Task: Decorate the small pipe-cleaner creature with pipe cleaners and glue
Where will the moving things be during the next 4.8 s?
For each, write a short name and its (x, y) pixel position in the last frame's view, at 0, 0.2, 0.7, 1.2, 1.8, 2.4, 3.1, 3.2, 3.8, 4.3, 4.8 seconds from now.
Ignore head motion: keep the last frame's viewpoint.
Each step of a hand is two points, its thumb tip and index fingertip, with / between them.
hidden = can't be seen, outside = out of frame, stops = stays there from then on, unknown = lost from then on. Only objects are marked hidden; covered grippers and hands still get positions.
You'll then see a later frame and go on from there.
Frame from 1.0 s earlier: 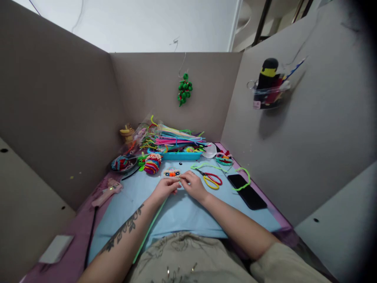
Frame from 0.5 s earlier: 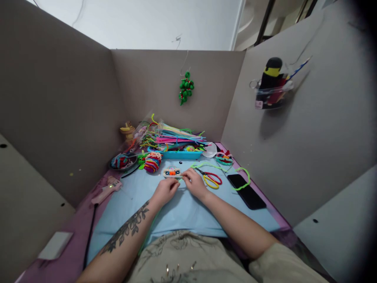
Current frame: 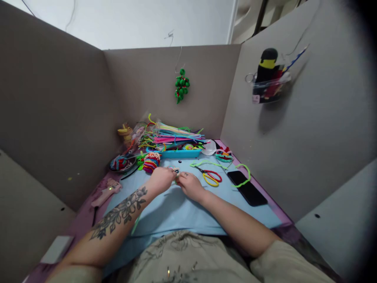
light green pipe cleaner: (147, 201) (144, 200) (166, 178) (168, 178) (170, 180) (177, 178) (181, 179) stops
left hand: (172, 178)/(173, 179) (175, 180)/(173, 184) (154, 175)/(160, 166) (181, 176)/(181, 178) (178, 176)/(178, 179) (179, 179)/(180, 180) (179, 178)/(177, 183) (178, 177)/(176, 183) (177, 179)/(178, 179) stops
right hand: (179, 182)/(177, 183) (180, 182)/(177, 183) (184, 174)/(183, 175) (184, 175)/(183, 175) (182, 177)/(179, 175) (184, 176)/(179, 174) (209, 158)/(207, 158) (208, 158)/(210, 153) (182, 178)/(181, 182) (184, 175)/(185, 179) (183, 175)/(183, 177)

